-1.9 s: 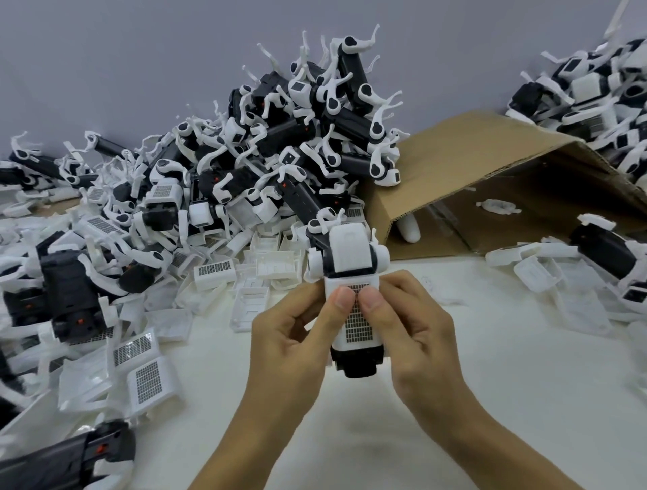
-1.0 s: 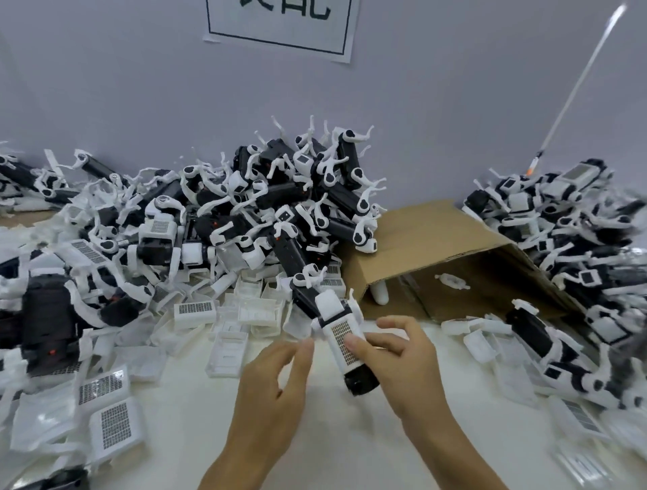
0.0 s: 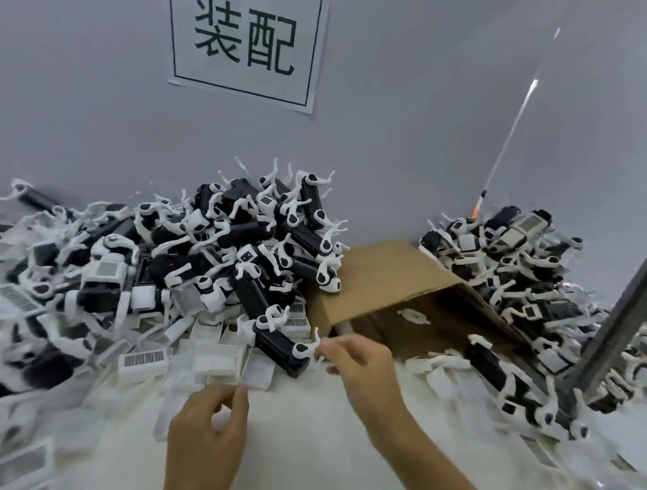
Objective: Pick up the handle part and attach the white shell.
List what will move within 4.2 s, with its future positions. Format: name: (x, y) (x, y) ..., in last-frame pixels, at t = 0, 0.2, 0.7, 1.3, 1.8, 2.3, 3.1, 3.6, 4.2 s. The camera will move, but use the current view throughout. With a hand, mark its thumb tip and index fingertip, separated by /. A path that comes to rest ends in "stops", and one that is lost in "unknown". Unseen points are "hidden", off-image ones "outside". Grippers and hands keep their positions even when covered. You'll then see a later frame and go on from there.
black robot dog body with white legs: (278, 349) (278, 349) (281, 371) (279, 401) (286, 406) (293, 437) (311, 440) (250, 388) (276, 408)
left hand: (241, 395)/(247, 404) (238, 387)/(246, 396) (242, 370)/(248, 404) (278, 392)/(289, 388) (292, 403)/(297, 393) (258, 449)/(285, 385) (282, 445)/(300, 380) (242, 377)/(254, 373) (252, 393)/(300, 394)
right hand: (320, 344)/(314, 354) (266, 393)/(261, 382) (281, 402)/(294, 370) (265, 463)/(281, 392) (274, 466)/(281, 419) outside/(296, 382) (300, 452)/(304, 410) (328, 391)/(311, 406) (271, 474)/(273, 445)

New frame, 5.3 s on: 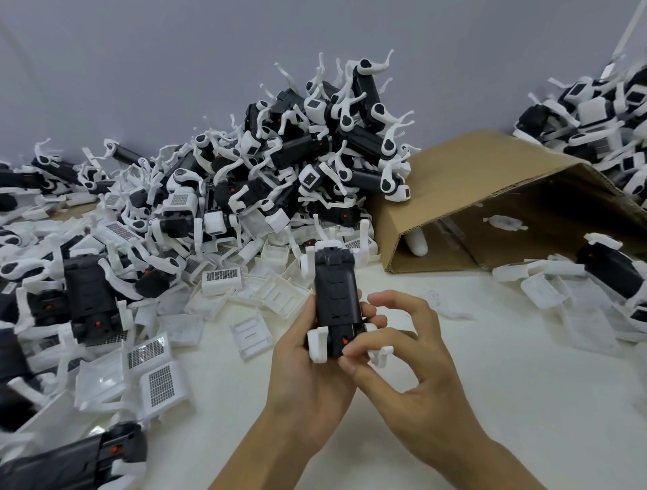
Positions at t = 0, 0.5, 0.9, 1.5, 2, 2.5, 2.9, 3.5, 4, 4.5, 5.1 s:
black robot dog body with white legs: (337, 300) (327, 292) (369, 306) (406, 315) (394, 318) (378, 320) (388, 316) (382, 310) (382, 304) (390, 323) (398, 321)
white shell with grid panel: (252, 336) (252, 336) (252, 336) (290, 308) (322, 284) (353, 287) (377, 307) (373, 318) (376, 310) (389, 333) (399, 327)
left hand: (317, 299)/(365, 299) (318, 291)/(354, 286) (332, 290)/(344, 322) (272, 306)/(265, 286) (335, 315)/(323, 269) (351, 294)/(364, 283) (393, 339)/(369, 286) (397, 349)/(367, 300) (389, 330)/(372, 294) (371, 311)/(395, 306) (386, 322)/(394, 292)
right hand: (342, 365)/(343, 349) (344, 350)/(374, 287) (338, 349)/(358, 312) (384, 312)/(376, 332) (403, 303)/(365, 306) (392, 302)/(357, 336) (411, 286)/(363, 298) (406, 299)/(361, 297) (374, 316)/(360, 294) (398, 321)/(377, 296) (404, 297)/(375, 305)

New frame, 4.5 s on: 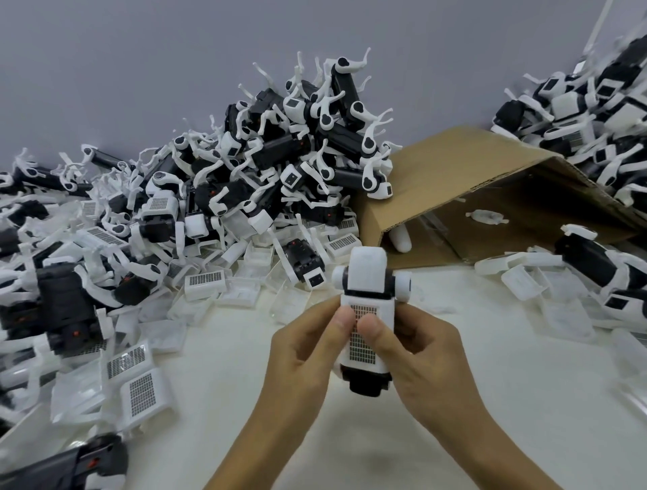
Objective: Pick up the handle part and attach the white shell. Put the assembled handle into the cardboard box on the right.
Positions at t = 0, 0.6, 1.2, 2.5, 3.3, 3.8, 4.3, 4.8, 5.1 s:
black robot dog body with white legs: (367, 321) (376, 318) (384, 304) hidden hidden hidden hidden hidden hidden
white shell with grid panel: (366, 331) (377, 324) (376, 309) hidden hidden hidden hidden hidden hidden
black robot dog body with white legs: (347, 141) (347, 141) (347, 141) (347, 141) (331, 152) (288, 204) (290, 288) (305, 281) (315, 288)
left hand: (349, 310)/(374, 304) (364, 320)/(373, 290) (345, 320)/(355, 319) (310, 300)/(308, 312) (305, 299)/(304, 305) (342, 305)/(272, 246) (346, 302)/(307, 277) (311, 283)/(332, 277) (311, 285)/(328, 275)
right hand: (372, 319)/(353, 295) (381, 294)/(354, 303) (363, 321)/(371, 318) (386, 197)/(386, 167) (355, 171)/(350, 178) (323, 185)/(330, 209) (383, 213)/(354, 225) (315, 342)/(356, 272) (310, 355)/(336, 290)

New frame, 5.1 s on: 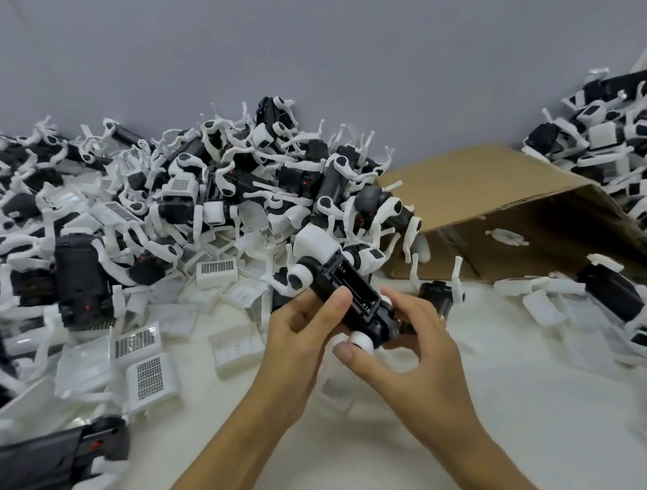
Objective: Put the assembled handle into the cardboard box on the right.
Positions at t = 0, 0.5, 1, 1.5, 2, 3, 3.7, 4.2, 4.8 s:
black robot dog body with white legs: (347, 290) (356, 300) (364, 308) (380, 320) (360, 299) (345, 298) (341, 296) (338, 293) (346, 297)
left hand: (342, 286)/(356, 278) (374, 318)/(374, 293) (341, 320)/(349, 266) (345, 333)/(365, 278) (362, 319)/(330, 284) (323, 293)/(373, 293) (315, 295)/(363, 291) (315, 287)/(367, 290) (362, 312)/(324, 284)
right hand: (336, 358)/(365, 294) (336, 371)/(361, 315) (342, 373)/(394, 264) (348, 362)/(387, 285) (480, 294)/(379, 304) (339, 368)/(350, 349) (339, 365)/(349, 336) (340, 363)/(340, 348) (376, 332)/(371, 289)

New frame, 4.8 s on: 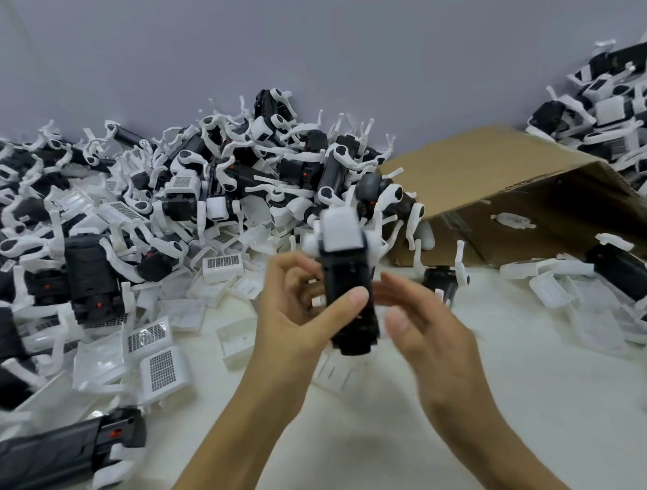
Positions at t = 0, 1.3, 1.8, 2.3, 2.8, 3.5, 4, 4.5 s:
black robot dog body with white legs: (348, 283) (387, 280) (390, 282) (388, 283) (381, 284) (399, 280) (381, 283) (367, 298)
white shell with grid panel: (237, 340) (352, 284) (313, 257) (329, 267) (366, 308) (400, 336) (378, 308) (375, 309)
left hand: (364, 297)/(325, 271) (364, 305)/(344, 245) (319, 265)/(278, 202) (365, 291)/(313, 236) (355, 278)/(345, 268) (363, 326)/(385, 311) (384, 299)/(358, 265) (393, 304)/(362, 272)
right hand: (378, 315)/(372, 275) (387, 310)/(395, 276) (395, 309)/(398, 276) (390, 307)/(397, 273) (382, 314)/(388, 274) (392, 313)/(395, 285) (399, 312)/(394, 282) (392, 309)/(375, 287)

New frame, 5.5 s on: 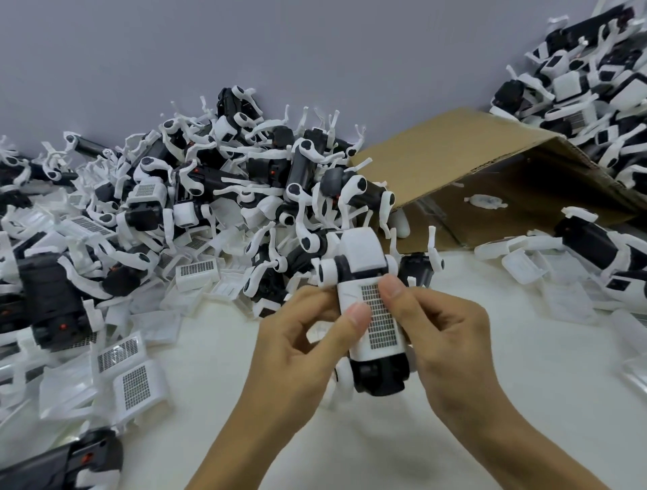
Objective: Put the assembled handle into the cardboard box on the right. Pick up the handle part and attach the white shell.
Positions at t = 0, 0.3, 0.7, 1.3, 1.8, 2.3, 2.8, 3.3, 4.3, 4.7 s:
black robot dog body with white legs: (371, 311) (350, 293) (353, 278) outside hidden hidden hidden hidden hidden hidden
white shell with grid panel: (373, 317) (352, 302) (357, 295) outside hidden hidden hidden hidden hidden hidden
black robot dog body with white legs: (349, 188) (349, 188) (349, 188) (349, 188) (349, 188) (399, 171) (334, 293) (353, 298) (369, 301) (375, 309)
left hand: (359, 312)/(371, 301) (341, 303)/(351, 282) (332, 301)/(325, 291) (301, 286)/(301, 282) (306, 295)/(306, 287) (299, 285)/(301, 285) (322, 285)/(356, 287) (346, 291)/(362, 281) (338, 317)/(353, 271) (346, 319)/(360, 276)
right hand: (390, 286)/(362, 300) (360, 308)/(348, 273) (355, 317)/(382, 273) outside (386, 195)/(385, 142) (370, 201)/(398, 159) (373, 319)/(353, 272) (330, 364)/(344, 284) (349, 351)/(389, 252) (349, 352)/(378, 277)

